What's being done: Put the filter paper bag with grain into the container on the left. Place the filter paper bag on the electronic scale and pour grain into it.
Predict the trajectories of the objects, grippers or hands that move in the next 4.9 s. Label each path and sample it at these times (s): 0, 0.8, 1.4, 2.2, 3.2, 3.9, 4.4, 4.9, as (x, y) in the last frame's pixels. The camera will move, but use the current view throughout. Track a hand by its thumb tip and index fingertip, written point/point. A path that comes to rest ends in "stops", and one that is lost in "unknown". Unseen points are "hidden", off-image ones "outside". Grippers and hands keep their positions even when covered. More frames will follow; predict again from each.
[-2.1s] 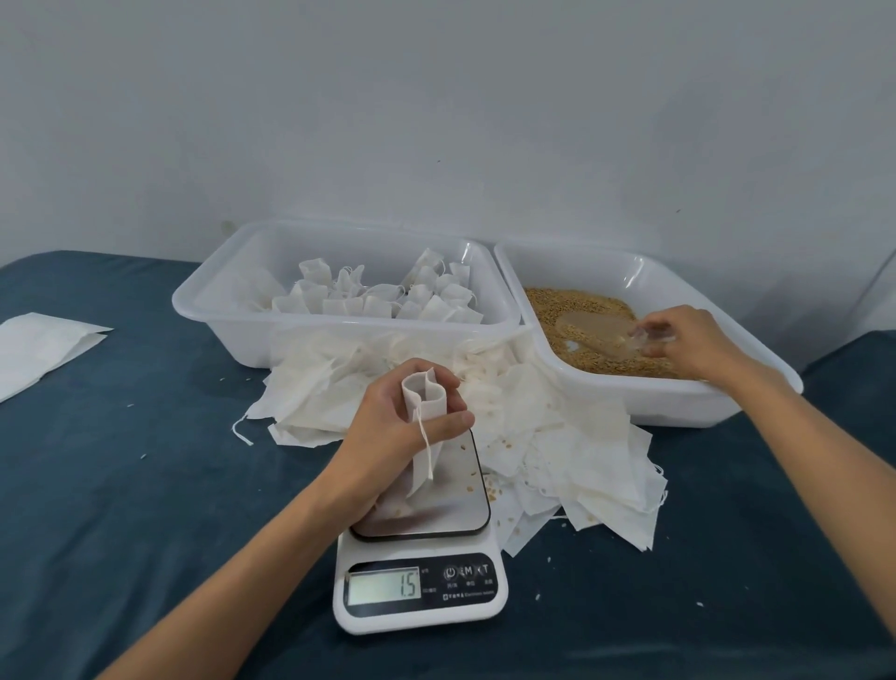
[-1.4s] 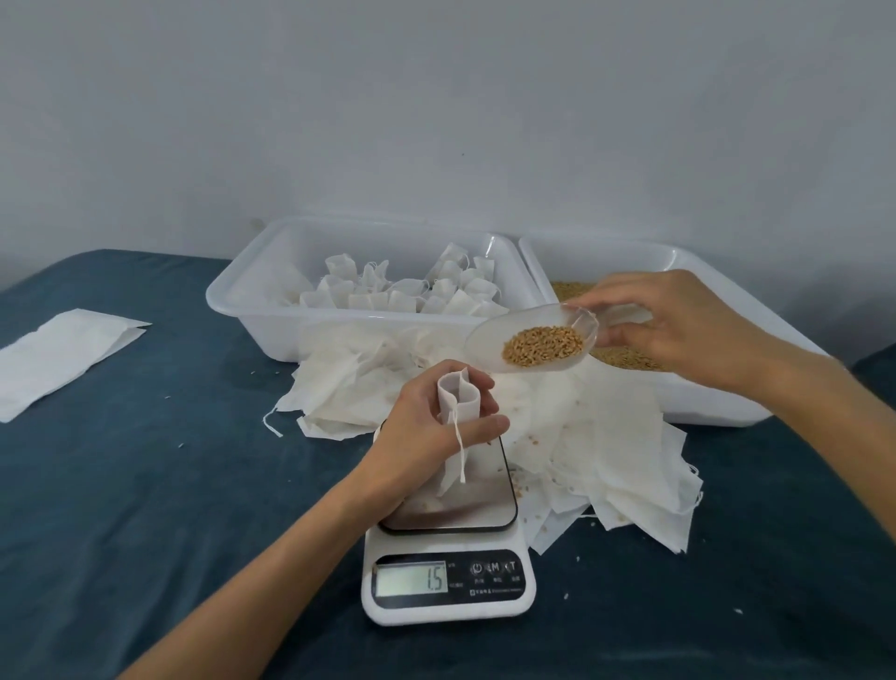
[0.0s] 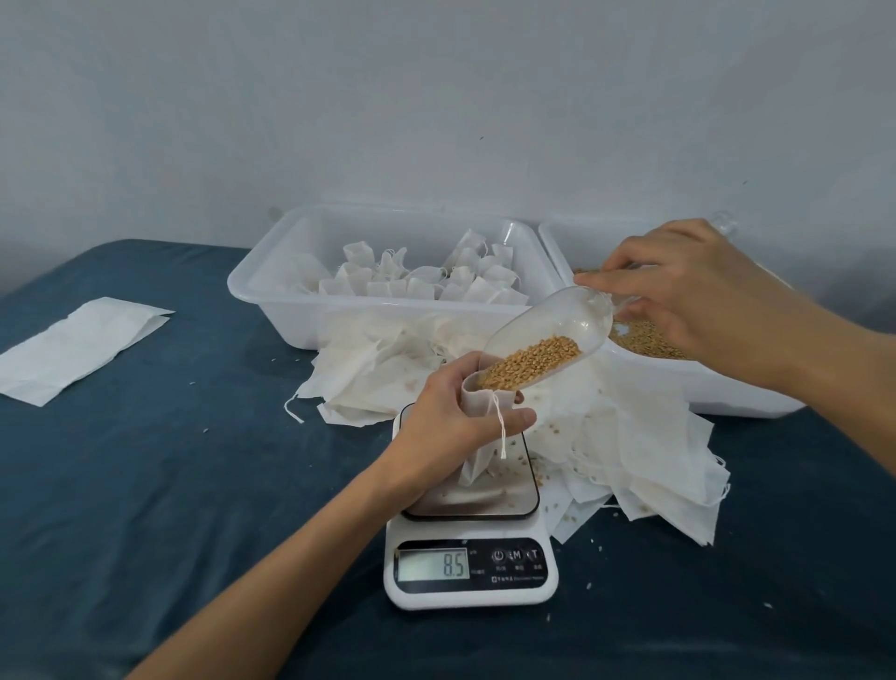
clear plastic scoop: (567, 331) (564, 332) (562, 332) (569, 344) (646, 327) (702, 335) stops
white filter paper bag: (484, 423) (483, 424) (482, 424) (482, 423) (454, 333) (430, 250) (438, 252) hidden
left hand: (532, 416)/(518, 377) (532, 418)/(515, 356) (534, 419)/(516, 355) (507, 420)/(508, 352) (450, 301)/(479, 285) (414, 222)/(426, 223) (417, 225)/(430, 227) (464, 233)/(467, 231)
right hand: (635, 311)/(587, 283) (630, 311)/(585, 284) (630, 308)/(583, 284) (612, 342)/(581, 312) (662, 296)/(665, 285) (600, 291)/(594, 290) (597, 293)/(590, 289) (593, 295)/(588, 293)

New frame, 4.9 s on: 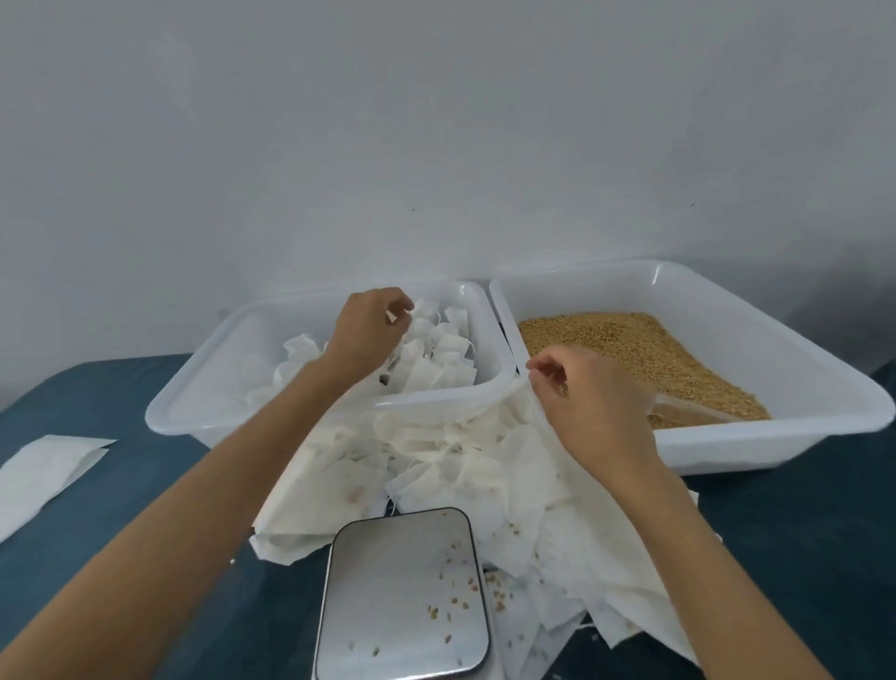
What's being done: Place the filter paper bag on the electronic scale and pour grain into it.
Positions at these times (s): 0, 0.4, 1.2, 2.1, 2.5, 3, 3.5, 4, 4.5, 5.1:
white filter paper bag: hidden hidden (512, 464) (432, 410) (443, 431) (433, 431) (446, 410) (434, 426) (432, 407) (439, 409)
left hand: (399, 313)/(403, 310) (471, 471)/(474, 450) (508, 453)/(510, 453) (402, 403)/(412, 419) (424, 424)/(423, 422) (400, 415)/(408, 410) (447, 435)/(446, 434) (418, 419)/(422, 436) (434, 433)/(439, 420) (407, 412)/(411, 436)
right hand: (535, 366)/(530, 362) (544, 360)/(538, 356) (549, 355)/(542, 350) (418, 443)/(432, 385) (449, 415)/(446, 383) (457, 410)/(464, 388) (445, 417)/(455, 423) (445, 414)/(462, 412) (444, 402)/(445, 408) (465, 391)/(480, 412)

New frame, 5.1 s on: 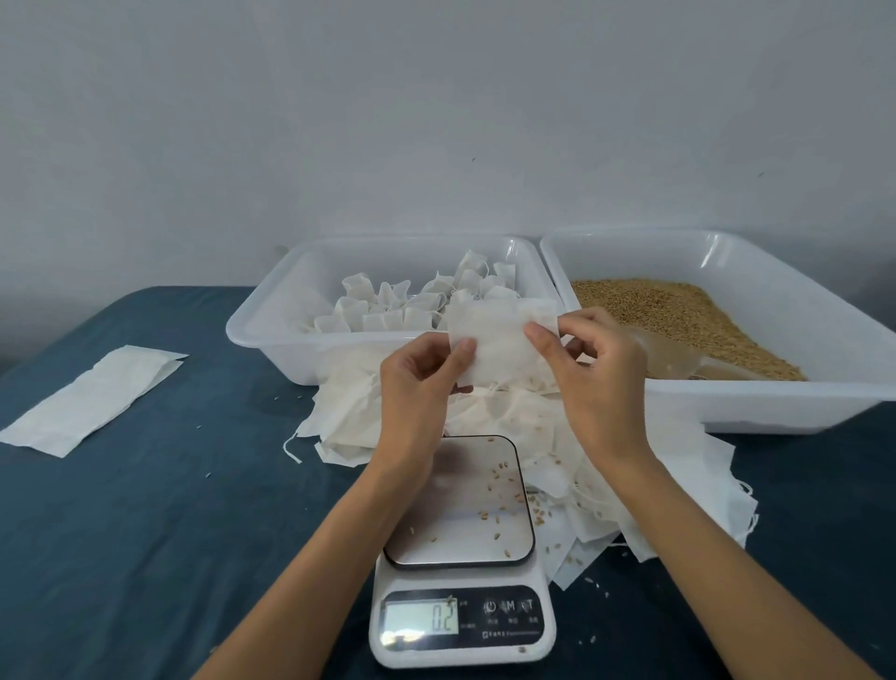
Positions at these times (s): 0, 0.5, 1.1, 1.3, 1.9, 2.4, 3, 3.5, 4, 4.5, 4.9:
clear plastic scoop: (675, 359) (675, 359) (675, 359) (675, 359) (675, 359) (670, 351) (712, 333) (676, 346) (685, 327) (615, 314) (555, 365)
white filter paper bag: (501, 341) (494, 340) (486, 344) (489, 344) (497, 377) (471, 410) (464, 427) stops
left hand: (470, 342)/(472, 365) (453, 332)/(466, 357) (446, 336)/(449, 307) (447, 335)/(451, 311) (524, 388)/(513, 366) (516, 432)/(512, 397) (512, 420)/(506, 403) (507, 416)/(499, 398) (505, 418)/(497, 397) (513, 425)/(501, 398) (512, 429)/(499, 415)
right hand: (529, 326)/(542, 345) (533, 316)/(531, 356) (522, 329)/(528, 358) (533, 320)/(525, 339) (522, 331)/(502, 356) (683, 364)/(693, 329) (764, 333)/(744, 315) (717, 351)/(697, 335) (718, 342)/(703, 330) (659, 326)/(634, 311) (615, 352)/(576, 332)

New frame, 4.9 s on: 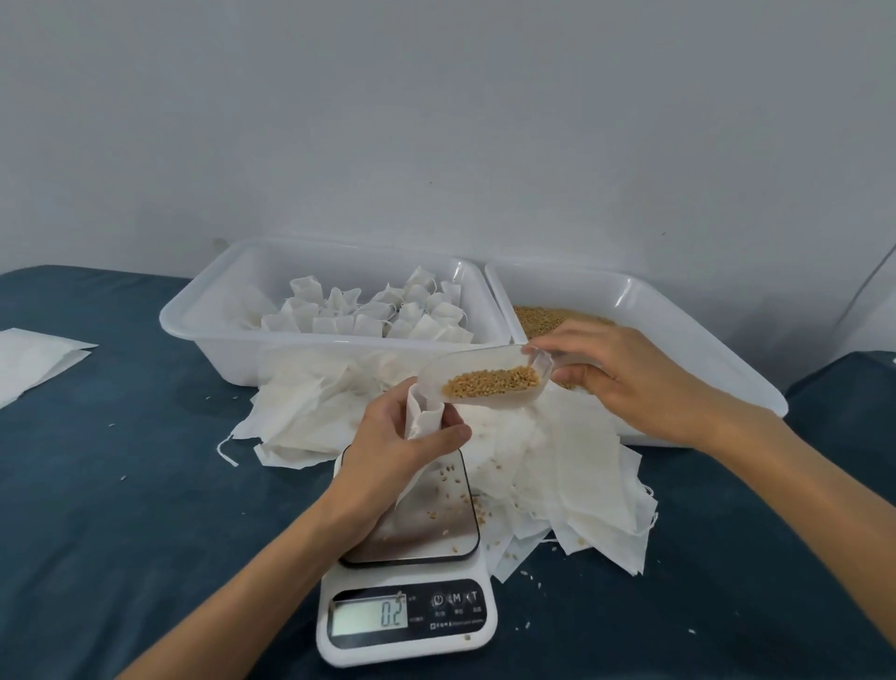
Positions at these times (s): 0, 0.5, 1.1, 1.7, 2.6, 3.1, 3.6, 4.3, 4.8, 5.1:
white filter paper bag: (421, 428) (435, 438) (434, 446) (435, 447) (431, 452) stops
left hand: (468, 431)/(455, 419) (480, 444)/(467, 409) (483, 446)/(472, 405) (481, 451)/(469, 392) (478, 448)/(470, 390) (480, 449)/(471, 390) (480, 449)/(470, 389) (484, 450)/(465, 385) stops
right hand: (557, 368)/(525, 348) (575, 361)/(543, 335) (589, 360)/(540, 332) (598, 361)/(544, 331) (602, 360)/(543, 334) (591, 363)/(541, 335) (583, 359)/(540, 331) (587, 356)/(538, 337) (578, 360)/(533, 332) (582, 357)/(534, 329)

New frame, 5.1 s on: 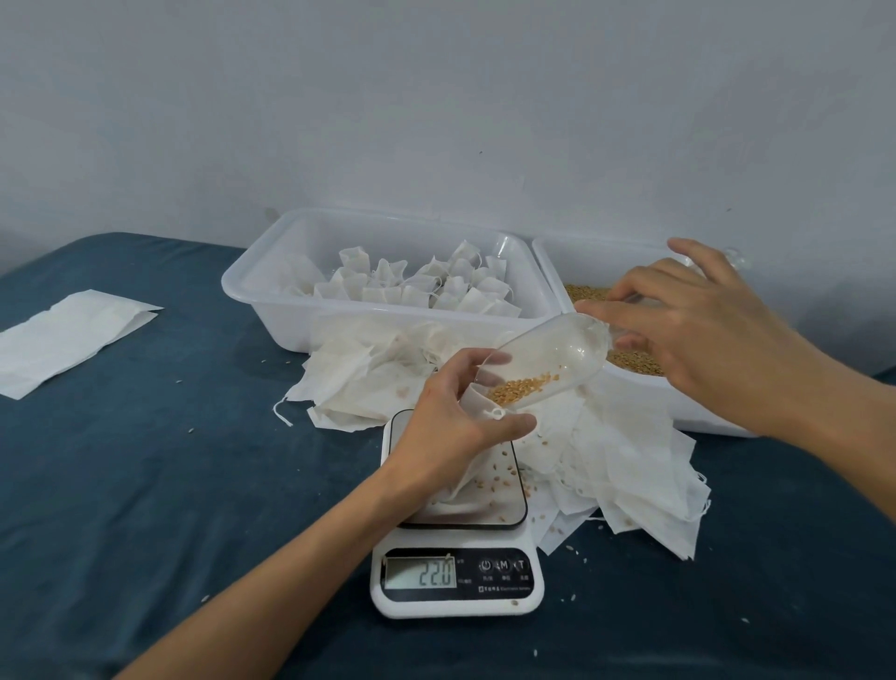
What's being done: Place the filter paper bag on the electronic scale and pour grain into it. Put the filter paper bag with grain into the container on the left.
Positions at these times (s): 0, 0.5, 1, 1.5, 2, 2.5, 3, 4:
clear plastic scoop: (563, 355) (562, 351) (557, 347) (608, 306) (641, 357) stops
white filter paper bag: (479, 423) (478, 425) (477, 433) (480, 429) (483, 445) (477, 260) (470, 294) hidden
left hand: (536, 421)/(516, 357) (536, 423)/(514, 359) (530, 418)/(511, 359) (528, 425)/(511, 358) (501, 397)/(516, 398) (471, 225)/(480, 219) (470, 270)/(483, 265) (521, 388)/(547, 388)
right hand: (642, 334)/(593, 302) (642, 330)/(591, 298) (639, 306)/(583, 288) (659, 319)/(639, 292) (667, 375)/(676, 367) (627, 296)/(617, 291) (644, 293)/(630, 290) (647, 293)/(633, 291)

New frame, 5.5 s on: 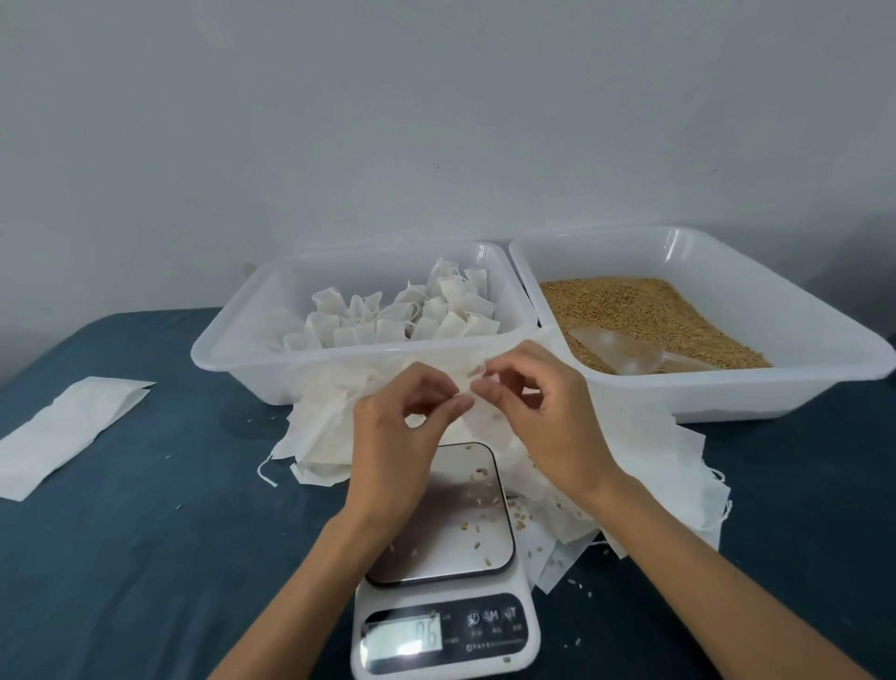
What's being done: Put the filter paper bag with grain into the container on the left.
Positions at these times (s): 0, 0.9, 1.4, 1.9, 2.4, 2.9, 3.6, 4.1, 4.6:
white filter paper bag: (472, 397) (476, 410) (473, 395) (453, 374) (472, 390) (467, 379) (465, 387) (470, 424) (462, 424)
left hand: (467, 396)/(457, 399) (478, 412)/(467, 415) (464, 391)/(470, 405) (452, 383)/(456, 396) (457, 395)/(466, 393) (451, 389)/(458, 382) (429, 375)/(442, 386) (496, 440)/(482, 369) (493, 441)/(489, 407)
right hand: (470, 383)/(476, 367) (475, 383)/(473, 396) (472, 398)/(483, 382) (491, 378)/(471, 375) (480, 370)/(476, 385) (500, 357)/(509, 362) (476, 377)/(514, 421) (470, 385)/(485, 417) (621, 294)/(564, 309)

